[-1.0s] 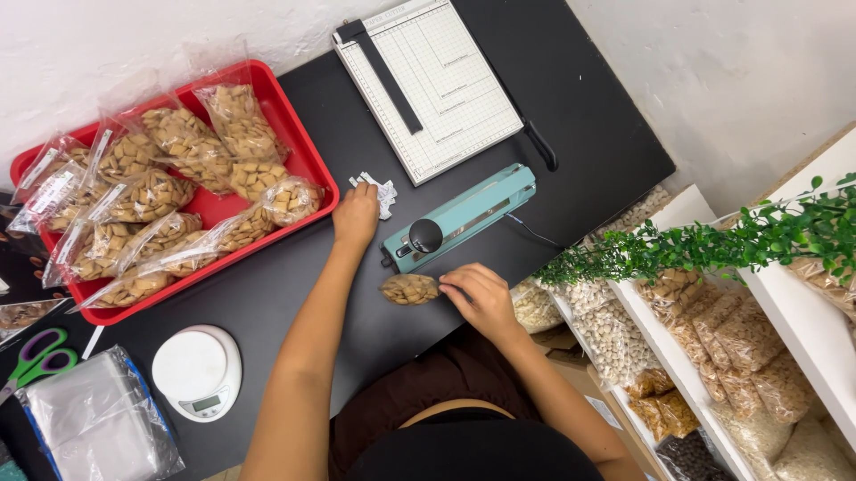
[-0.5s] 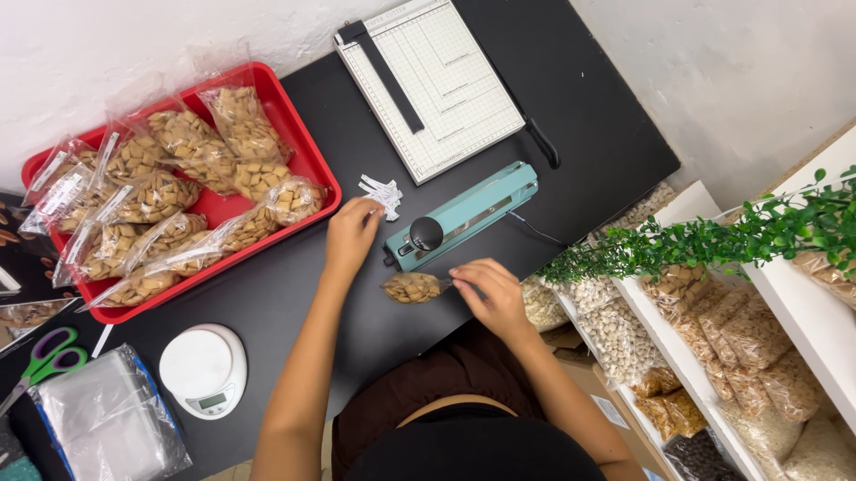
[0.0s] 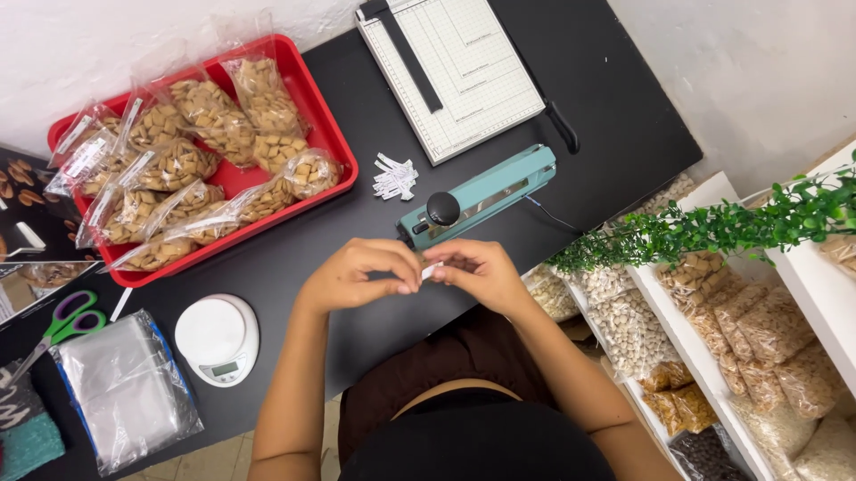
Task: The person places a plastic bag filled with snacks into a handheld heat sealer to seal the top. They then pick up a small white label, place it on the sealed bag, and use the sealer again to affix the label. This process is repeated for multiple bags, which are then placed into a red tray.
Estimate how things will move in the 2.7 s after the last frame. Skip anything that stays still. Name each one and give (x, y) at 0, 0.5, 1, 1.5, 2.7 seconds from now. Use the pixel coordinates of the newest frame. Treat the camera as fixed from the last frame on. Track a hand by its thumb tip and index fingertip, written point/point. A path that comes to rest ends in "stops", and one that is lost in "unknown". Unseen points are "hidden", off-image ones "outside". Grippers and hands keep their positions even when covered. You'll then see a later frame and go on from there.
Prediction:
small white label strip: (429, 271) (439, 255) (433, 258) hidden hidden
left hand: (415, 289)/(418, 292) (414, 270)/(415, 259) (410, 263)/(414, 248) (415, 258)/(418, 249) (413, 256)/(411, 258)
right hand: (434, 272)/(426, 254) (460, 260)/(457, 257) (453, 261)/(451, 261) (447, 261)/(445, 261) (452, 255)/(432, 261)

